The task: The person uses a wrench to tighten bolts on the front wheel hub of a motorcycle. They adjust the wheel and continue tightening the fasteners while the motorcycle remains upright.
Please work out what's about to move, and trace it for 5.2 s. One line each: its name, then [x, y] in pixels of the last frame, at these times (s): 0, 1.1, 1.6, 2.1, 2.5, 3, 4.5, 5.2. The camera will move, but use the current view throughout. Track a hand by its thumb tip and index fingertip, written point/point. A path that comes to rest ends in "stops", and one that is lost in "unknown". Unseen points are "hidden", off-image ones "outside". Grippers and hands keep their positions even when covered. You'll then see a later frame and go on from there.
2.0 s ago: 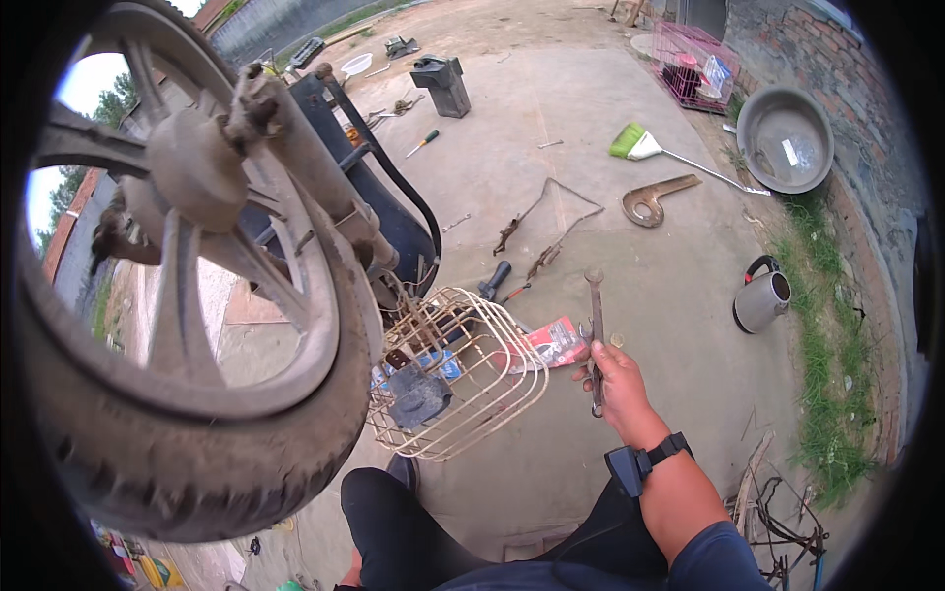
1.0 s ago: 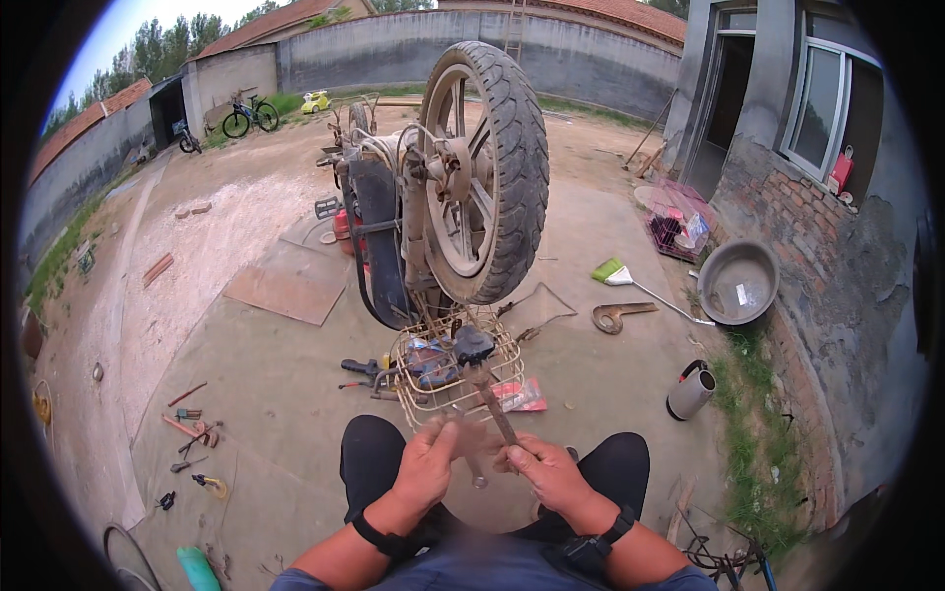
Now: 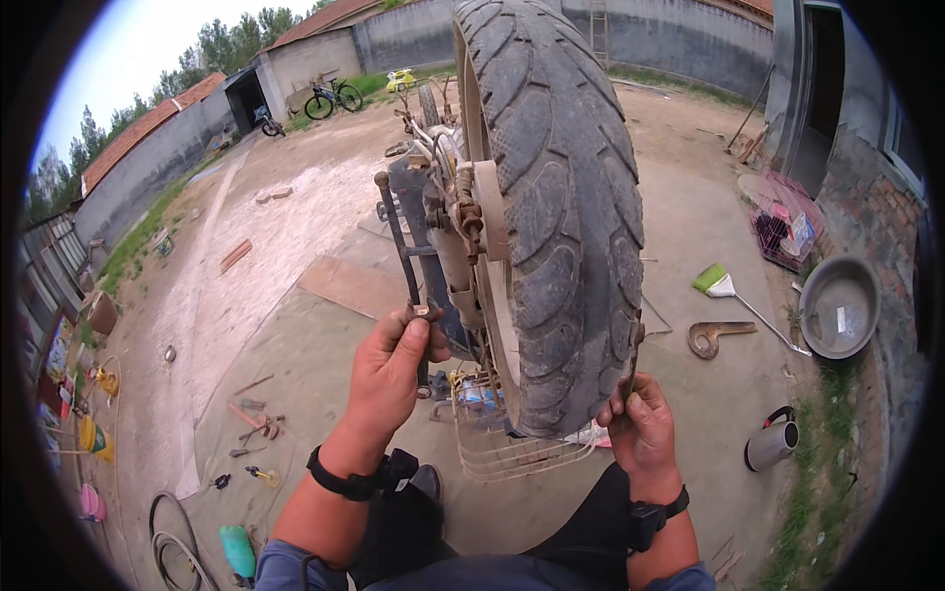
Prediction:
dark rusty open-end wrench: [628, 380] [508, 508] [458, 479] [407, 444] [406, 422] [405, 430] [404, 219] [399, 221]
shiny silver combination wrench: [415, 324] [509, 529] [559, 474] [612, 400] [603, 264] [595, 244] [625, 308] [621, 309]
left hand: [421, 323]/[438, 314] [500, 507]/[503, 495] [494, 497]/[501, 492] [411, 423]/[423, 418] [408, 403]/[420, 396] [407, 409]/[419, 404] [426, 198]/[440, 222] [431, 204]/[435, 211]
right hand: [633, 400]/[625, 373] [503, 534]/[505, 527] [492, 541]/[493, 534] [613, 423]/[598, 405] [617, 287]/[606, 255] [609, 262]/[597, 234] [592, 219]/[575, 235] [591, 222]/[568, 231]

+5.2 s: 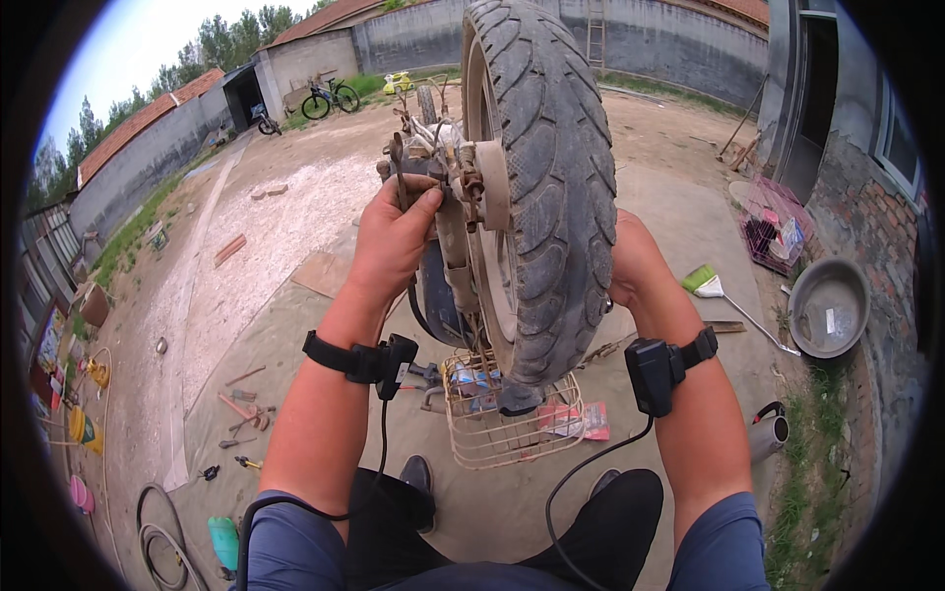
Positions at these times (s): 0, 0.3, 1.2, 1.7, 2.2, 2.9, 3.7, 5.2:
dark rusty open-end wrench: [403, 195] [410, 195] [421, 271] [424, 267] [402, 214] [393, 220] [407, 261] [417, 254]
left hand: [434, 180]/[436, 188] [433, 177]/[437, 200] [424, 228]/[441, 251] [428, 222]/[447, 247] [419, 209]/[414, 203] [408, 222]/[394, 220] [417, 255]/[409, 254] [433, 228]/[419, 237]

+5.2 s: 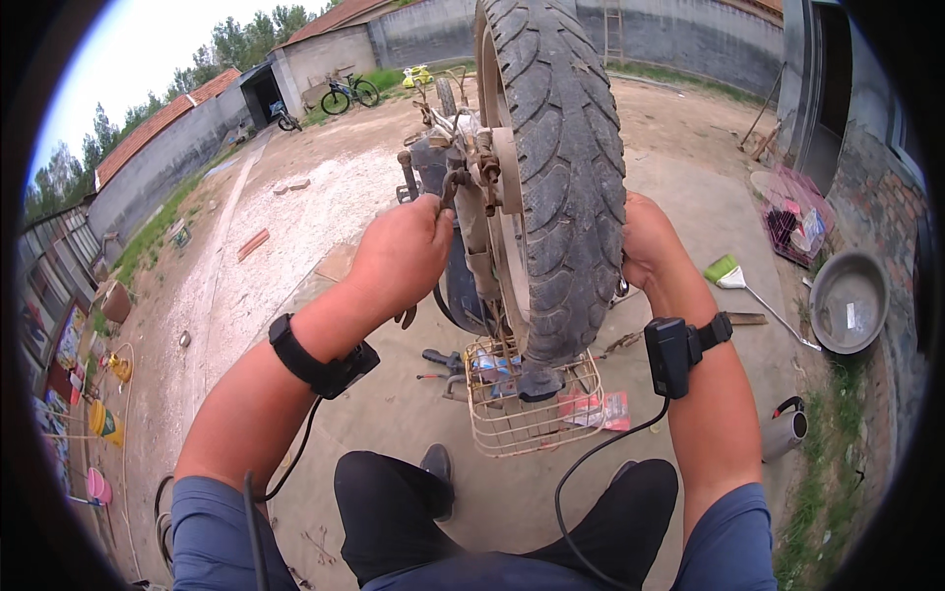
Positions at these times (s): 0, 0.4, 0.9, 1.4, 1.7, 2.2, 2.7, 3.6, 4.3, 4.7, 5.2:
dark rusty open-end wrench: [431, 241] [437, 234] [425, 252] [441, 243] [447, 235] [447, 261] [443, 256] [447, 235] [442, 253] stops
shiny silver combination wrench: [622, 276] [621, 279] [619, 278] [624, 278] [619, 277] [623, 277] [618, 277] [622, 277] [619, 265] [599, 243] [587, 234]
left hand: [447, 215]/[433, 224] [452, 228]/[444, 213] [431, 212]/[451, 229] [450, 199]/[468, 218] [462, 222]/[466, 219] [448, 228]/[466, 253] [448, 207]/[469, 239] [455, 232]/[451, 234] [447, 225]/[460, 250] stops

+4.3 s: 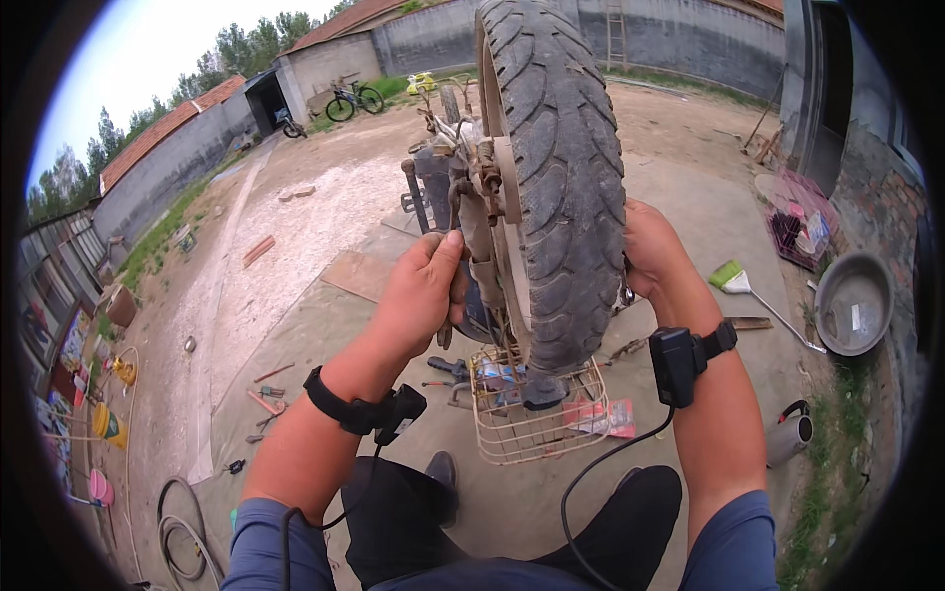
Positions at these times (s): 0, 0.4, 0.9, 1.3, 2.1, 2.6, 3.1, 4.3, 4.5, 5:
dark rusty open-end wrench: [450, 262] [451, 261] [450, 263] [446, 264] [455, 258] [455, 259] [446, 251] [467, 244] [462, 237] [452, 271]
shiny silver combination wrench: [626, 273] [606, 252] [594, 243] [585, 236] hidden hidden hidden hidden hidden hidden
left hand: [456, 234]/[469, 259] [456, 226]/[468, 255] [453, 228]/[467, 257] [447, 230]/[462, 257] [461, 235]/[474, 265] [460, 234]/[476, 262] [449, 196]/[473, 234] [479, 250]/[478, 247] [475, 238]/[469, 232] [461, 261]/[462, 274]
right hand: [597, 195]/[584, 208] [592, 193]/[583, 214] [585, 199]/[574, 199] [576, 227]/[569, 218] [594, 155]/[586, 150] [591, 158]/[588, 147] [600, 152]/[584, 141] [597, 157]/[590, 142] [590, 157]/[587, 143] [596, 148]/[585, 140]

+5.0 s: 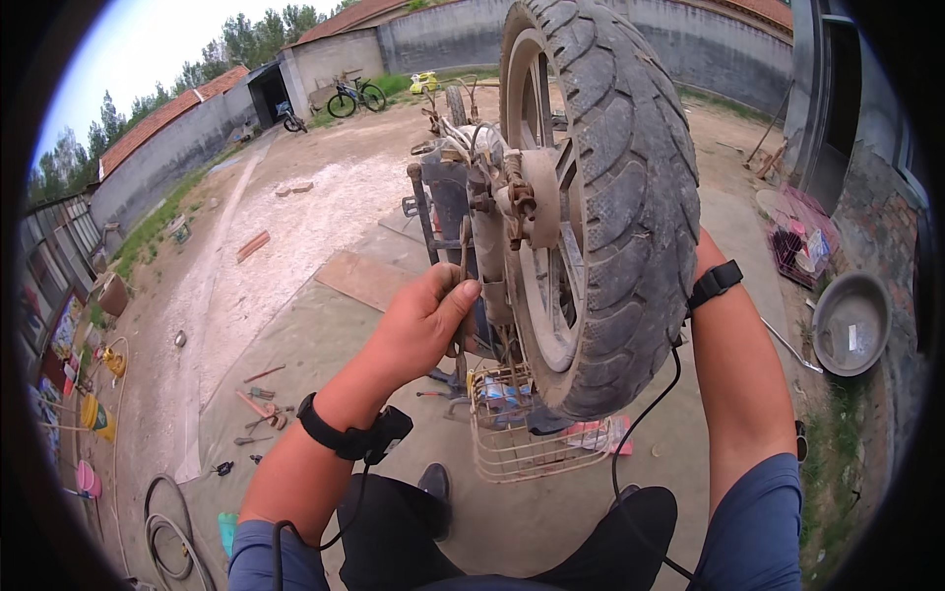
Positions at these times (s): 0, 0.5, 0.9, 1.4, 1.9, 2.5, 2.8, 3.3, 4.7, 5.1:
dark rusty open-end wrench: [462, 293] [474, 287] [475, 269] [473, 254] [471, 273] [476, 268] [478, 249] [462, 287] [474, 257] [464, 306]
left hand: [473, 283]/[473, 295] [482, 252]/[493, 279] [494, 261]/[494, 274] [485, 261]/[473, 244] [494, 278]/[492, 289] [494, 270]/[487, 278] [495, 256]/[483, 245] [485, 287]/[481, 294] [491, 259]/[483, 249] [480, 311]/[475, 308]
right hand: [620, 165]/[609, 155] [620, 168]/[607, 155] [619, 164]/[604, 149] [624, 185]/[617, 172] [624, 176]/[614, 152] [617, 172]/[608, 153] [617, 175]/[609, 152] [624, 173]/[613, 154] stops

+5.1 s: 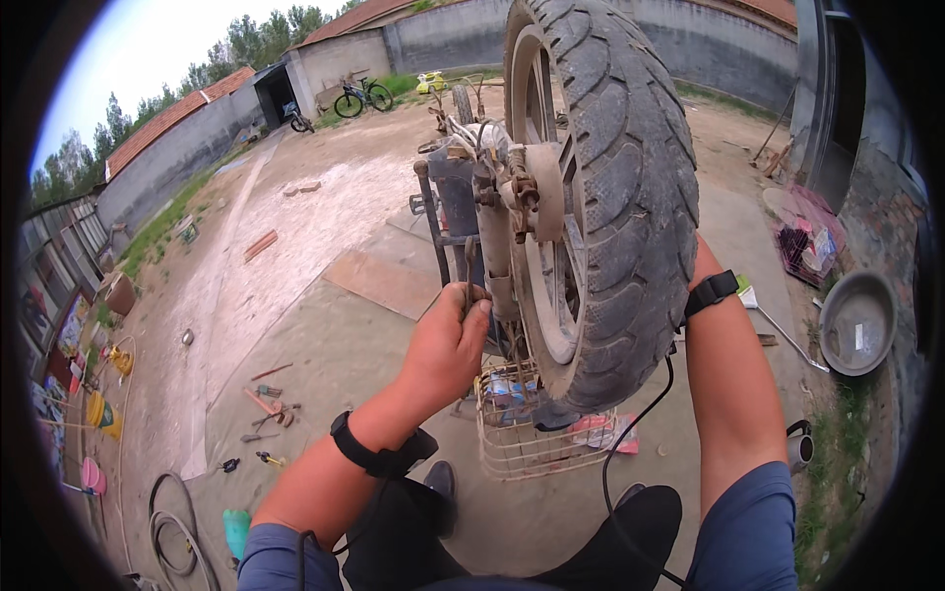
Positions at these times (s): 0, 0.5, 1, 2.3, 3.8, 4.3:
dark rusty open-end wrench: [468, 301] [467, 282] [468, 274] hidden hidden hidden
shiny silver combination wrench: hidden hidden hidden [584, 149] [578, 168] [670, 206]
left hand: [483, 306]/[479, 304] [492, 256]/[490, 275] [491, 251]/[482, 274] [460, 314]/[438, 255] [483, 309]/[472, 254] [496, 304]/[487, 245]
right hand: [628, 168]/[618, 149] [622, 173]/[614, 157] [619, 171]/[611, 154] [592, 144]/[599, 143] [575, 136]/[573, 145] [700, 152]/[688, 159]

